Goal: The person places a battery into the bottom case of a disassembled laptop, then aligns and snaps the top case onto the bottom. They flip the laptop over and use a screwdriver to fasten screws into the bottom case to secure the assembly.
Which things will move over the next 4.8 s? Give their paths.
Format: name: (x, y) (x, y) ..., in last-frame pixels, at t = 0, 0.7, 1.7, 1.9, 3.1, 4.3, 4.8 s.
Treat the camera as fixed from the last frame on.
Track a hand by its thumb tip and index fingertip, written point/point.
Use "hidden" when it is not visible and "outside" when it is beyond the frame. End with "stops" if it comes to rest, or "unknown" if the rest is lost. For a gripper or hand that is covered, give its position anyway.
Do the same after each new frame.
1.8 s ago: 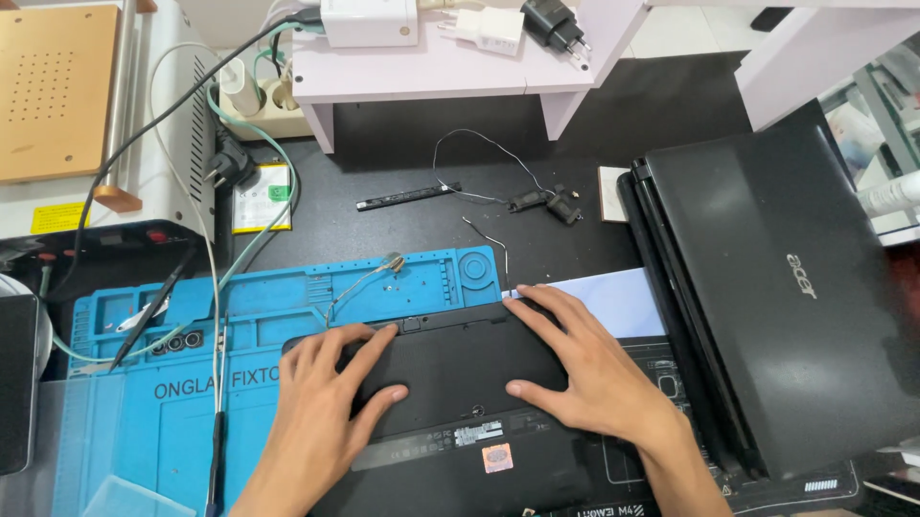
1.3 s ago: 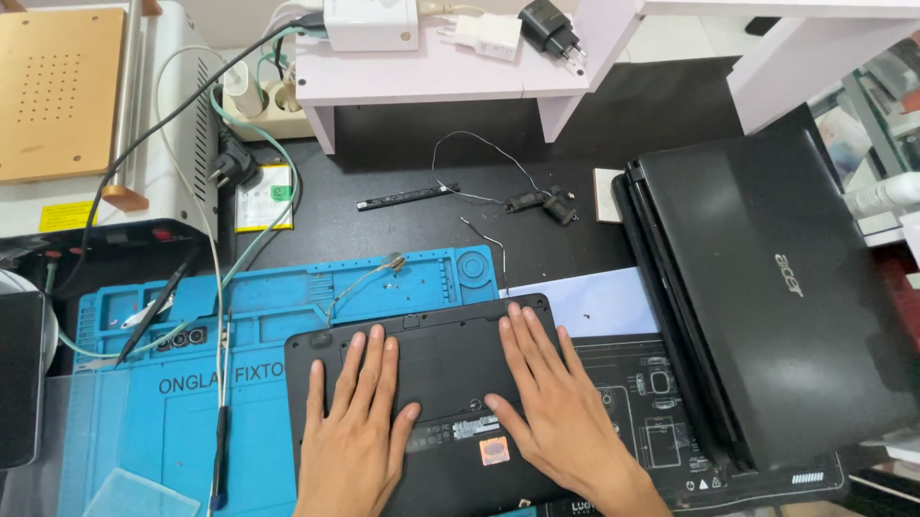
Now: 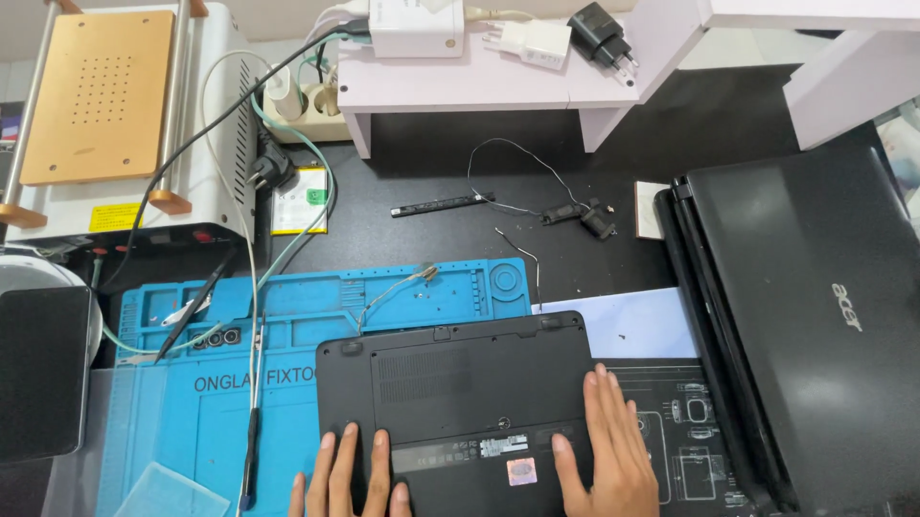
left hand: (398, 480)/(383, 436) (424, 450)/(391, 391) (431, 411)/(390, 353) (430, 413)/(389, 354) (435, 410)/(409, 350) (403, 438)/(355, 379) (391, 430)/(342, 377)
right hand: (564, 435)/(597, 376) (560, 434)/(589, 377) (547, 421)/(576, 359) (540, 401)/(573, 339) (524, 418)/(545, 350) (533, 423)/(565, 354) (558, 435)/(594, 352)

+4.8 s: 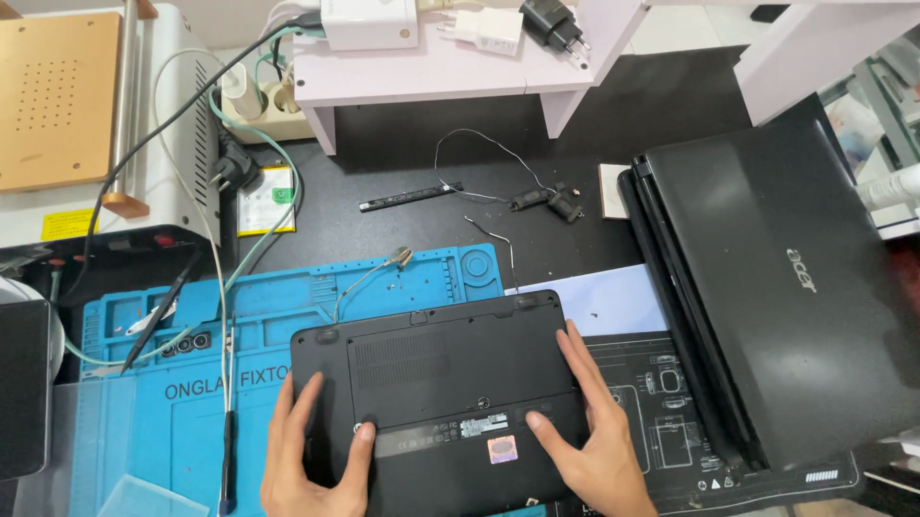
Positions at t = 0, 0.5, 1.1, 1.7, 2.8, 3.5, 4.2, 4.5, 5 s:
black laptop base with stickers: (441, 412) (433, 370) (433, 342) (430, 350) stops
black-handled screwdriver: (230, 422) (230, 422) (230, 422) (232, 410) (340, 279) (354, 284) (353, 278) (327, 283) (320, 291)
left hand: (368, 431)/(313, 381) (357, 386)/(311, 338) (339, 355)/(304, 314) (236, 415)/(225, 417) (333, 288)/(343, 273) (353, 281)/(356, 295) (353, 283)/(352, 289) (329, 296)/(330, 283) (317, 301)/(320, 286)
right hand: (533, 419)/(561, 334) (536, 374)/(560, 296) (520, 343)/(535, 282) (469, 262)/(470, 213) (440, 291)/(437, 237) (449, 291)/(447, 276) stops

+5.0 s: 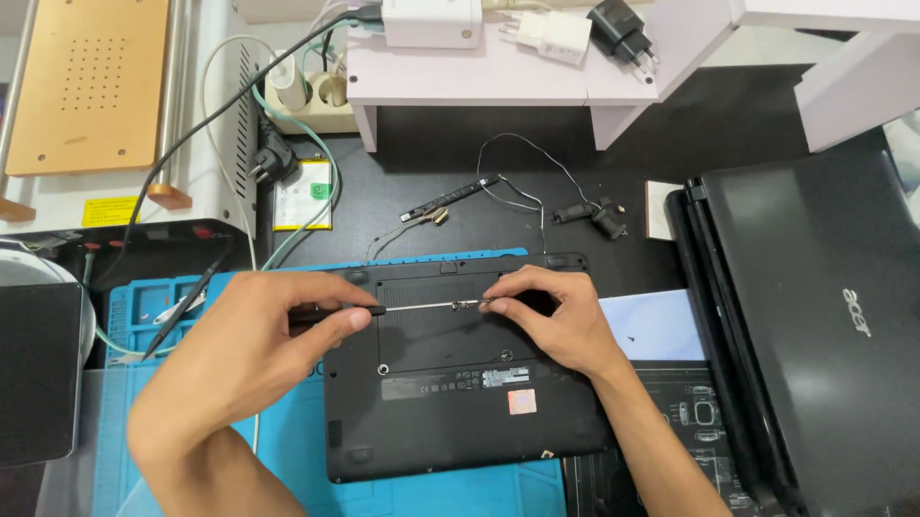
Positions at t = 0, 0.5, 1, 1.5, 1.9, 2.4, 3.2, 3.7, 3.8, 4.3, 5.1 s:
black-handled screwdriver: (377, 310) (385, 311) (385, 327) (320, 417) (328, 402) hidden hidden (328, 376) (328, 378) (344, 389) (370, 407)
left hand: (368, 317)/(369, 298) (365, 321)/(365, 305) (364, 342)/(352, 321) (296, 455)/(286, 434) (275, 446)/(285, 426) (366, 431)/(341, 423) (314, 415)/(333, 370) (257, 414)/(281, 378) (261, 416)/(281, 386) (347, 434)/(336, 401) (320, 454)/(301, 416)
right hand: (496, 306)/(491, 296) (498, 305)/(491, 296) (494, 310)/(490, 300) (433, 411)/(406, 345) (429, 412)/(402, 350) (431, 409)/(405, 352) (436, 408)/(414, 345) (439, 393)/(422, 356) (438, 393)/(421, 356) (453, 396)/(408, 384) (440, 404)/(429, 369)

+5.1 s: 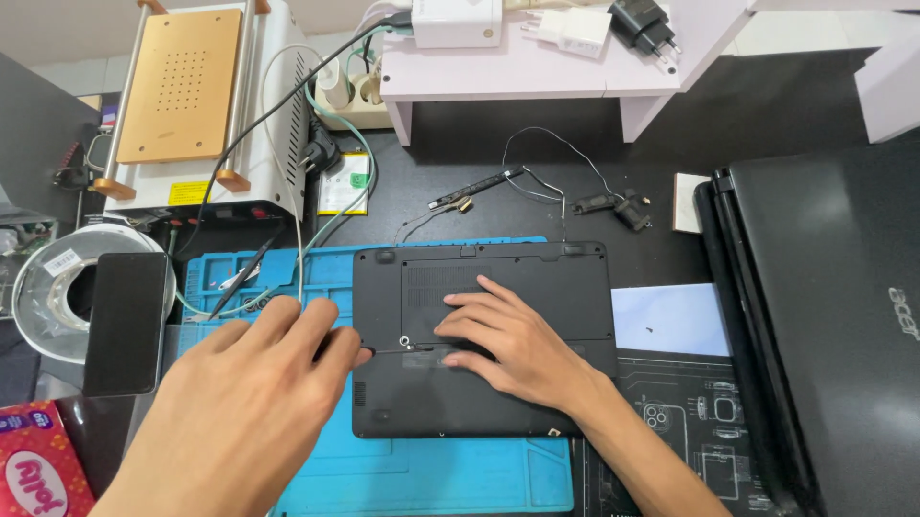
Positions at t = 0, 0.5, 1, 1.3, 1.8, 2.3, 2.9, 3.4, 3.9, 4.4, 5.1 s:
black-handled screwdriver: (377, 352) (394, 350) (470, 347) (522, 339) (539, 333) (507, 326) (471, 318) (464, 337) (476, 334) (482, 335) (437, 338)
left hand: (336, 392)/(322, 359) (359, 386)/(329, 363) (401, 390)/(417, 356) (455, 380)/(470, 347) (475, 378)/(496, 343) (522, 375)/(514, 356) (426, 359)/(433, 323) (412, 368)/(428, 341) (426, 372)/(444, 339) (431, 372)/(449, 338) (414, 345)/(392, 337)
right hand: (450, 366)/(442, 334) (462, 352)/(458, 342) (513, 328)/(490, 278) (526, 316)/(512, 269) (526, 316)/(512, 269) (531, 312)/(512, 270) (536, 336)/(520, 318) (537, 322)/(519, 308) (540, 320)/(521, 307) (540, 319)/(522, 305) (543, 310)/(531, 304)

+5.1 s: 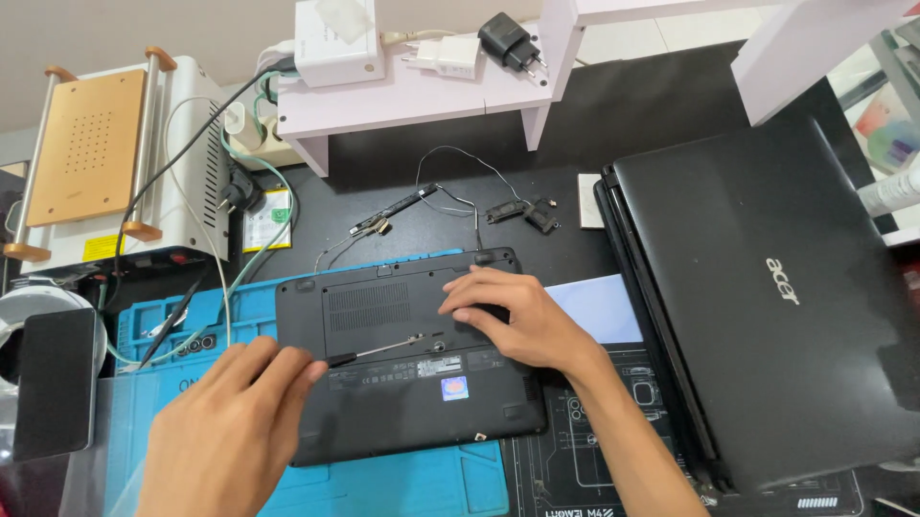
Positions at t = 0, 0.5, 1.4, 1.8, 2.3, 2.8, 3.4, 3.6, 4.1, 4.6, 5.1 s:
black-handled screwdriver: (345, 359) (344, 368) (326, 373) (330, 365) (329, 365) (331, 360) (337, 367) (355, 371) (425, 347) hidden hidden
left hand: (321, 368)/(299, 363) (311, 383)/(306, 371) (292, 395)/(283, 382) (294, 390)/(285, 373) (293, 390)/(286, 375) (295, 388)/(290, 365) (301, 390)/(293, 374) (328, 397)/(322, 371) (364, 405)/(395, 352) (410, 381)/(401, 356) (417, 387)/(428, 349)
right hand: (456, 320)/(444, 315) (435, 356)/(419, 332) (452, 324)/(446, 314) (451, 320)/(449, 312) (455, 318)/(453, 309) (452, 315)/(448, 308) (451, 326)/(443, 313) (456, 326)/(433, 298) (455, 327)/(440, 295) stops

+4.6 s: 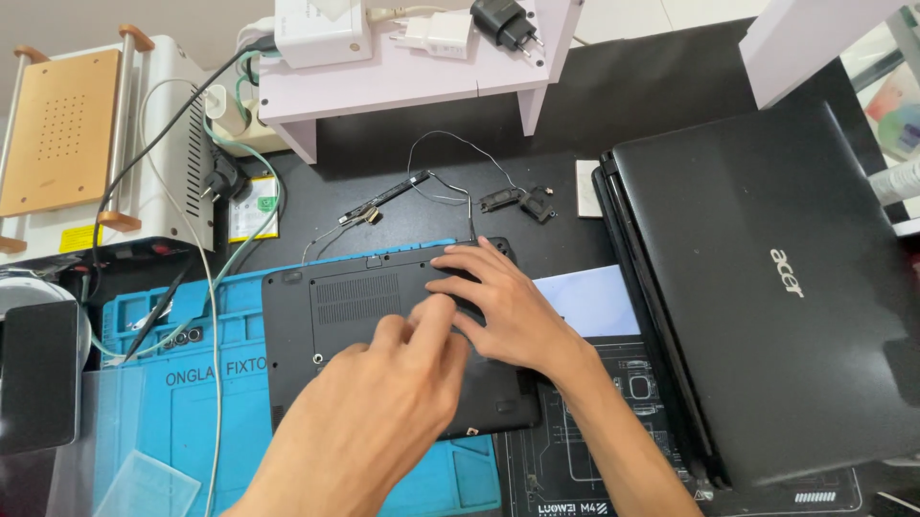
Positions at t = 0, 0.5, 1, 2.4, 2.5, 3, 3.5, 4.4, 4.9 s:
black-handled screwdriver: hidden hidden hidden (393, 345) (393, 344) (343, 335) (323, 351) (328, 361) (329, 361)
left hand: (396, 379)/(388, 353) (403, 387)/(415, 347) (371, 389)/(402, 336) (325, 391)/(348, 346) (326, 390)/(348, 345) (302, 365)/(297, 340) (279, 375)/(268, 354) (280, 390)/(281, 360) (285, 389)/(283, 359)
right hand: (448, 321)/(431, 288) (447, 321)/(433, 289) (445, 325)/(431, 288) (448, 321)/(435, 300) (449, 320)/(435, 300) (445, 347)/(435, 329) (442, 329)/(431, 322) (435, 360)/(431, 337) (438, 352)/(435, 340)

